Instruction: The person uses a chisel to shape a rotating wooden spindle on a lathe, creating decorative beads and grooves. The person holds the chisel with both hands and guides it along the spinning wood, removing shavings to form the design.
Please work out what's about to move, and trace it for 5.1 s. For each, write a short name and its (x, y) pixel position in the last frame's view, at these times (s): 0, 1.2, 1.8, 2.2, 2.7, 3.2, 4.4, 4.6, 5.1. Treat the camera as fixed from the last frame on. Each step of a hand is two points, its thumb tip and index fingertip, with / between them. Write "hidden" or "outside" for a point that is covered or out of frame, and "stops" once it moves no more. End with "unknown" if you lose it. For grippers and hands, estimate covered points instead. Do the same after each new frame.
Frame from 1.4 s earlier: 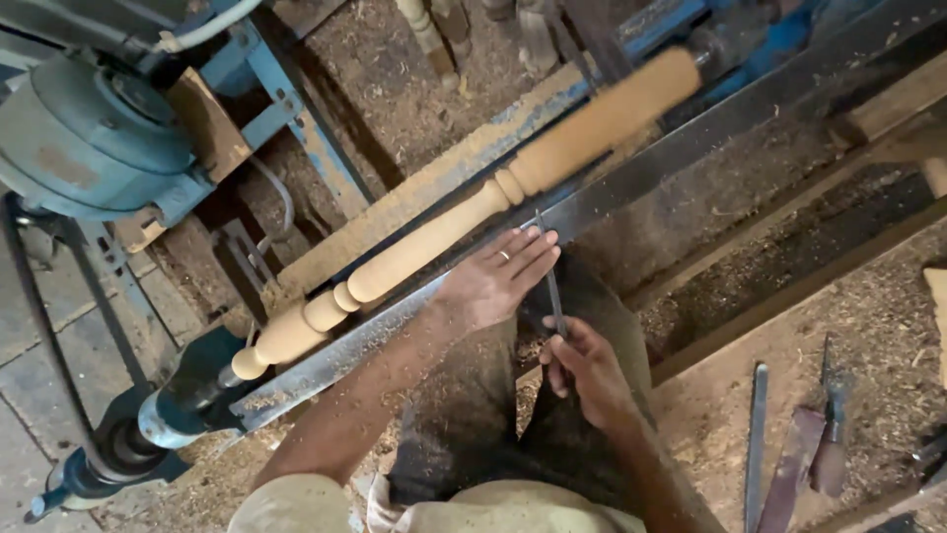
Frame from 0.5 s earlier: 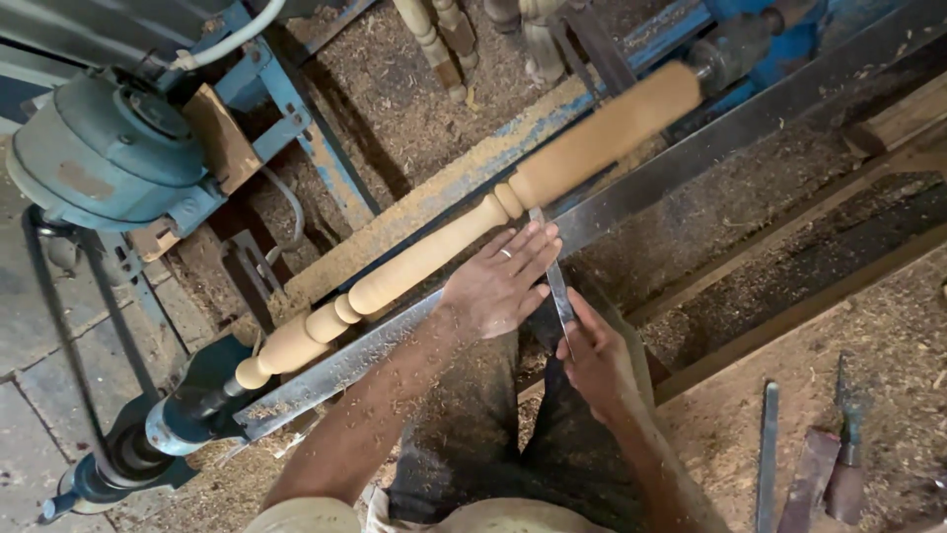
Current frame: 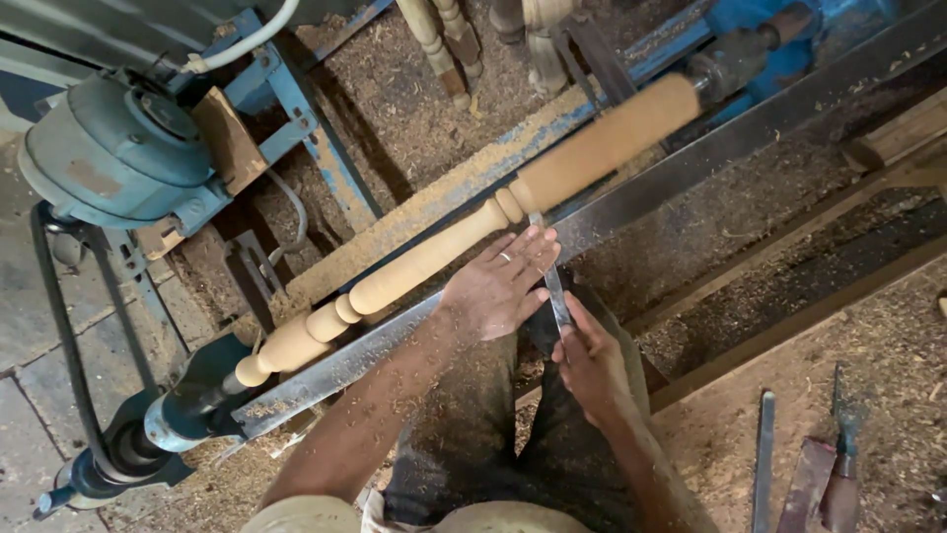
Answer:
narrow flat steel chisel: (561, 311) (519, 332) (543, 325) (542, 321) (550, 319) (548, 322) (581, 307) (590, 305) (599, 302)
left hand: (544, 294)/(555, 245) (538, 290)/(539, 259) (534, 288)/(536, 256) (534, 292)/(533, 262) (535, 289)/(536, 255) (536, 290)/(536, 258) (545, 289)/(552, 248) (546, 289)/(555, 246) (547, 293)/(560, 247)
right hand: (564, 332)/(566, 297) (513, 336)/(528, 302) (540, 329)/(534, 302) (538, 330)/(535, 301) (547, 332)/(542, 303) (541, 333)/(539, 304) (581, 318)/(568, 293) (591, 315)/(577, 296) (605, 309)/(585, 290)

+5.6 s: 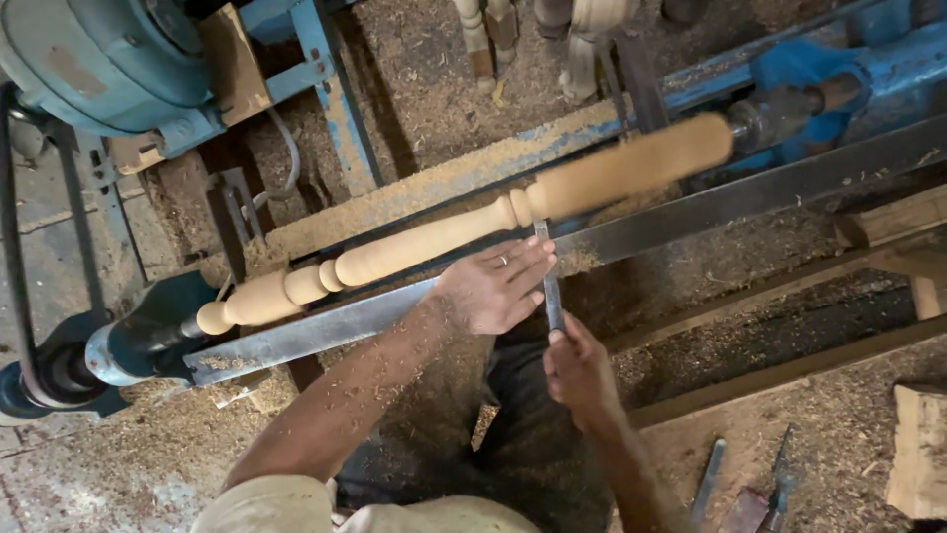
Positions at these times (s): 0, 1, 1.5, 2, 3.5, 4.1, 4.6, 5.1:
narrow flat steel chisel: (556, 324) (591, 314) (552, 325) (607, 293) (528, 327) (494, 336) (486, 341) (487, 344)
left hand: (534, 293)/(546, 255) (535, 298)/(555, 253) (532, 297)/(539, 257) (535, 302)/(558, 253) (528, 289)/(534, 252) (524, 276)/(522, 249) (512, 307)/(519, 285) (519, 299)/(524, 271)
right hand: (552, 338)/(547, 310) (594, 320)/(578, 299) (547, 334)/(547, 307) (619, 301)/(608, 308) (530, 333)/(529, 316) (485, 326)/(479, 314) (497, 325)/(478, 329) (493, 325)/(478, 330)

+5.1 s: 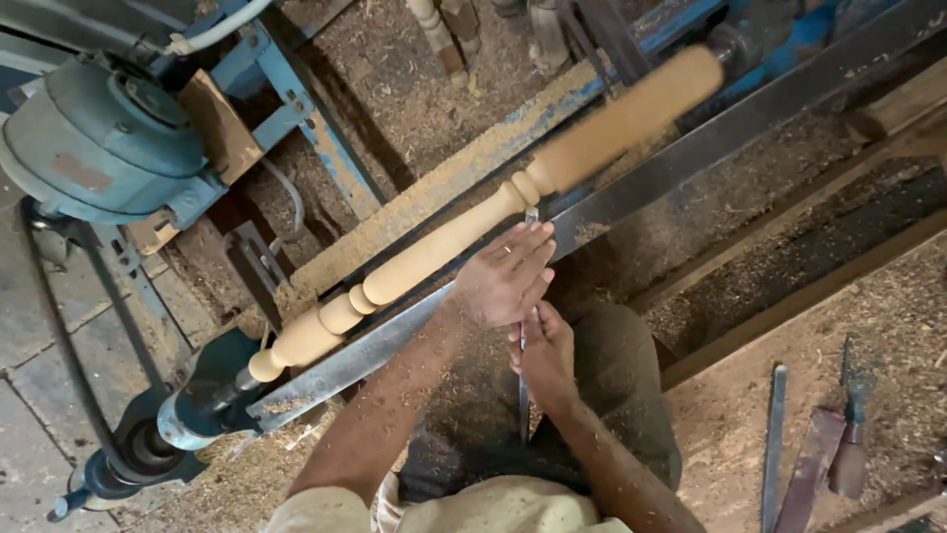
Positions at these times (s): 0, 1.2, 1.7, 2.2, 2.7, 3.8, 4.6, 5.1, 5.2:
narrow flat steel chisel: (525, 326) (593, 286) (573, 294) (526, 322) (555, 312) (620, 261) (567, 305) (637, 244) (636, 239)
left hand: (547, 274)/(546, 245) (561, 287)/(574, 234) (558, 278)/(564, 231) (552, 271)/(550, 240) (558, 275)/(559, 237) (568, 286)/(585, 229) (563, 275)/(562, 237) (583, 276)/(599, 221) (581, 274)/(594, 218)
right hand: (526, 307)/(512, 315) (597, 287)/(581, 288) (574, 297)/(558, 297) (526, 306)/(514, 306) (555, 303)/(542, 303) (624, 263)/(608, 269) (564, 308)/(552, 310) (631, 246)/(628, 251) (635, 243)/(629, 244)

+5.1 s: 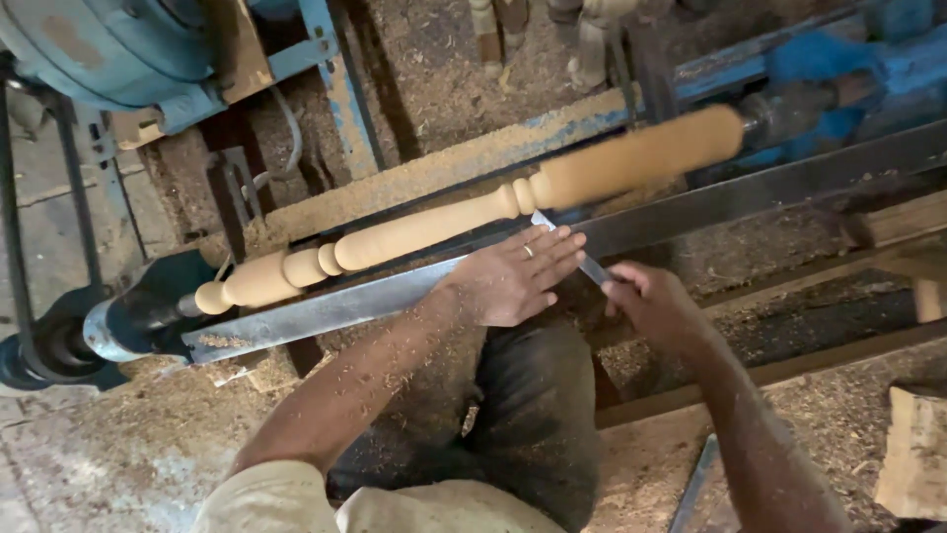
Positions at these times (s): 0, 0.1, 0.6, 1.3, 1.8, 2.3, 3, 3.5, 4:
narrow flat steel chisel: (611, 286) (612, 280) (590, 297) (535, 326) (586, 296) (612, 263) (543, 310) (505, 328) (495, 325)
left hand: (552, 303)/(580, 254) (550, 301)/(576, 250) (547, 302)/(564, 253) (544, 291)/(545, 258) (549, 292)/(565, 247) (552, 291)/(572, 239) (546, 285)/(544, 255) (536, 276)/(538, 249) (528, 279)/(530, 259)
right hand: (605, 286)/(601, 290) (610, 284)/(604, 283) (586, 298)/(583, 288) (521, 322)/(521, 306) (591, 294)/(582, 293) (613, 260)/(613, 268) (539, 315)/(538, 307) (504, 321)/(501, 309) (495, 308)/(501, 296)

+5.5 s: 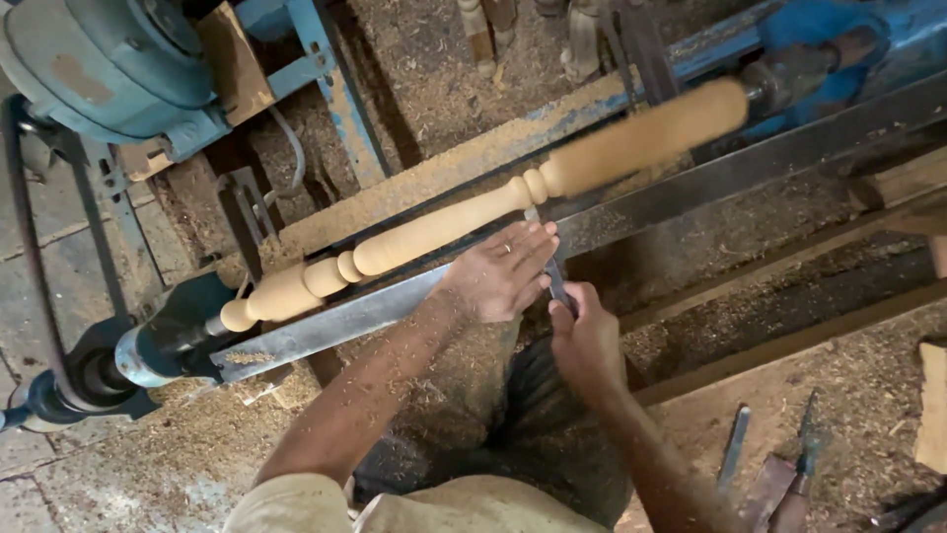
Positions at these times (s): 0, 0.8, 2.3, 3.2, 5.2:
narrow flat steel chisel: (562, 299) (555, 299) (509, 311) (560, 290) hidden
wide chisel with wooden handle: (805, 463) (805, 463) (805, 463) (805, 463) (803, 527)
left hand: (546, 282)/(551, 240) (545, 280)/(544, 255) (541, 270)/(544, 252) (554, 286)/(562, 232) (375, 378)/(367, 352)
right hand: (555, 304)/(562, 290) (557, 313)/(560, 302) (514, 285)/(501, 293) (558, 284)/(549, 299) (751, 490)/(748, 472)

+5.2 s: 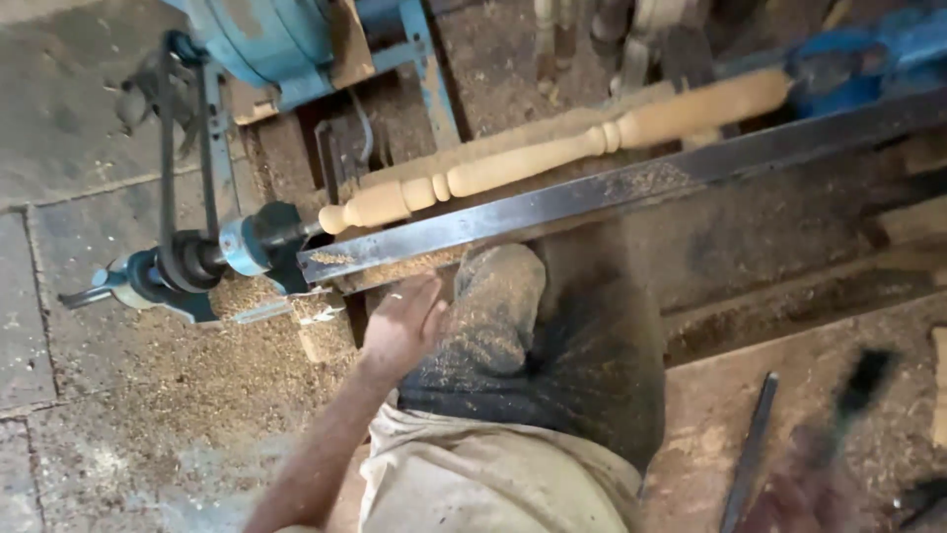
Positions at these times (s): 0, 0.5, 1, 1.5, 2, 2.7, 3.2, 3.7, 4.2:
wide chisel with wooden handle: (839, 429) (529, 255) (532, 228) (542, 224) (552, 226) (567, 224) (578, 221) (585, 218) (594, 214)
left hand: (447, 299)/(441, 278) (513, 254)/(537, 228) (514, 259)/(537, 224) (521, 259)/(543, 225) (532, 259)/(551, 224) (539, 253)/(558, 220) (544, 249)/(564, 217) (549, 247)/(569, 215) (556, 244)/(575, 210)
right hand: (773, 461)/(769, 447) (544, 321)/(540, 319) (537, 325)/(551, 302) (544, 324)/(558, 301) (551, 321)/(563, 298) (560, 317)/(571, 295) (565, 314)/(574, 293) (571, 311)/(581, 289) (576, 309)/(585, 287)

